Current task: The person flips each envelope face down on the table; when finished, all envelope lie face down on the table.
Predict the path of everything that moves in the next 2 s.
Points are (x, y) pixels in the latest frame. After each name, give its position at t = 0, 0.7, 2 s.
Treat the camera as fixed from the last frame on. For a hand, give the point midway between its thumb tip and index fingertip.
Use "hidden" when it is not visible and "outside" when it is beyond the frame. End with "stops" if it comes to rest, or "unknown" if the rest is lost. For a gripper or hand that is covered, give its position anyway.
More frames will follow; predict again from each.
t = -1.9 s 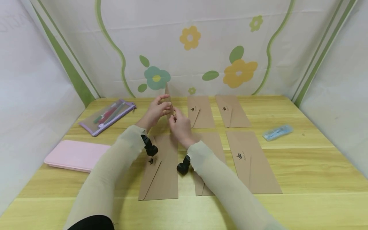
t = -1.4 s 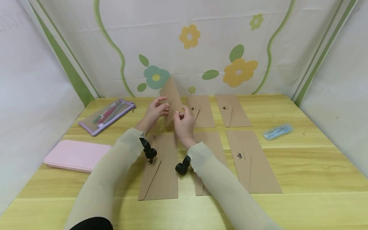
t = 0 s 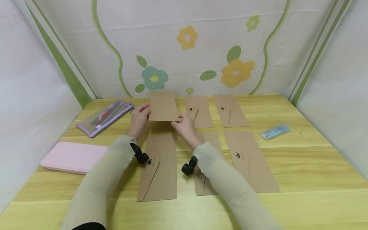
left hand: (149, 106) (150, 117) (153, 113)
right hand: (174, 119) (173, 127) (183, 118)

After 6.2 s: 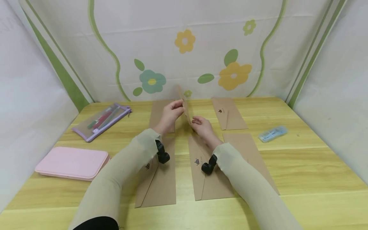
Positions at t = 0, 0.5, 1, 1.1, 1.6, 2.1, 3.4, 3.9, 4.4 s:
brown paper envelope: (185, 105) (187, 102) (188, 102) (188, 102) (191, 103) (194, 101) (196, 104) (196, 113) (195, 114)
left hand: (184, 103) (189, 103) (191, 102) (191, 102) (195, 102) (192, 107) (184, 114) (184, 120) (184, 122)
right hand: (192, 120) (193, 115) (192, 115) (192, 115) (198, 113) (206, 111) (208, 116) (207, 123) (207, 125)

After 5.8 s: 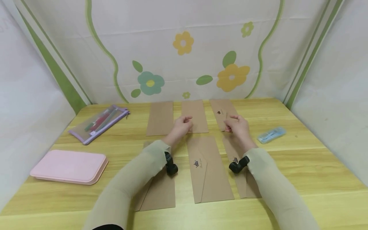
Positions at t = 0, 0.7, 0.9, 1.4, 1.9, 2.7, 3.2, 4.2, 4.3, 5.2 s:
brown paper envelope: (227, 115) (227, 115) (227, 115) (227, 115) (227, 115) (223, 113) (216, 112) (209, 105) (210, 105) (212, 103)
left hand: (192, 121) (205, 120) (208, 122) (217, 122) (220, 124) (216, 120) (210, 117) (213, 109) (214, 108) (219, 109)
right hand: (228, 118) (244, 117) (246, 119) (244, 121) (242, 122) (237, 123) (228, 124) (220, 121) (220, 120) (217, 117)

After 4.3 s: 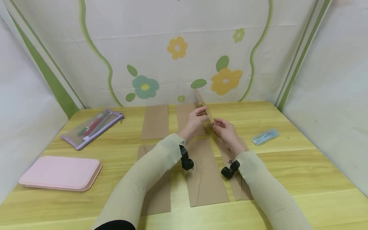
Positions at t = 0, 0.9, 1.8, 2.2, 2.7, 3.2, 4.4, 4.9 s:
brown paper envelope: (204, 108) (207, 106) (209, 105) (214, 103) (213, 105) (212, 111) (217, 116) (217, 117)
left hand: (209, 111) (213, 111) (212, 117) (205, 119) (206, 120) (205, 121) (208, 126) (209, 126)
right hand: (214, 123) (212, 120) (222, 117) (226, 119) (226, 121) (227, 122) (232, 126) (233, 125)

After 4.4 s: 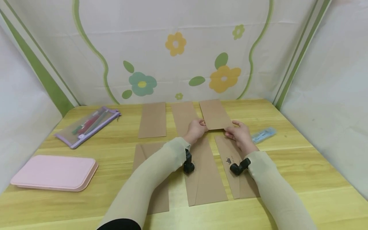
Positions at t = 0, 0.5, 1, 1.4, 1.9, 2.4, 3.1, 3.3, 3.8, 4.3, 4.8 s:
brown paper envelope: (152, 178) (152, 178) (152, 178) (152, 178) (152, 178) (152, 178) (152, 178) (152, 178) (145, 174) (146, 173) (141, 169)
left hand: (207, 124) (207, 125) (204, 124) (194, 128) (178, 136) (151, 142) (128, 153) (129, 156) (130, 155) (130, 154) (127, 148)
right hand: (230, 125) (231, 124) (225, 123) (214, 124) (197, 132) (183, 147) (169, 165) (166, 166) (164, 168) (163, 168) (159, 166)

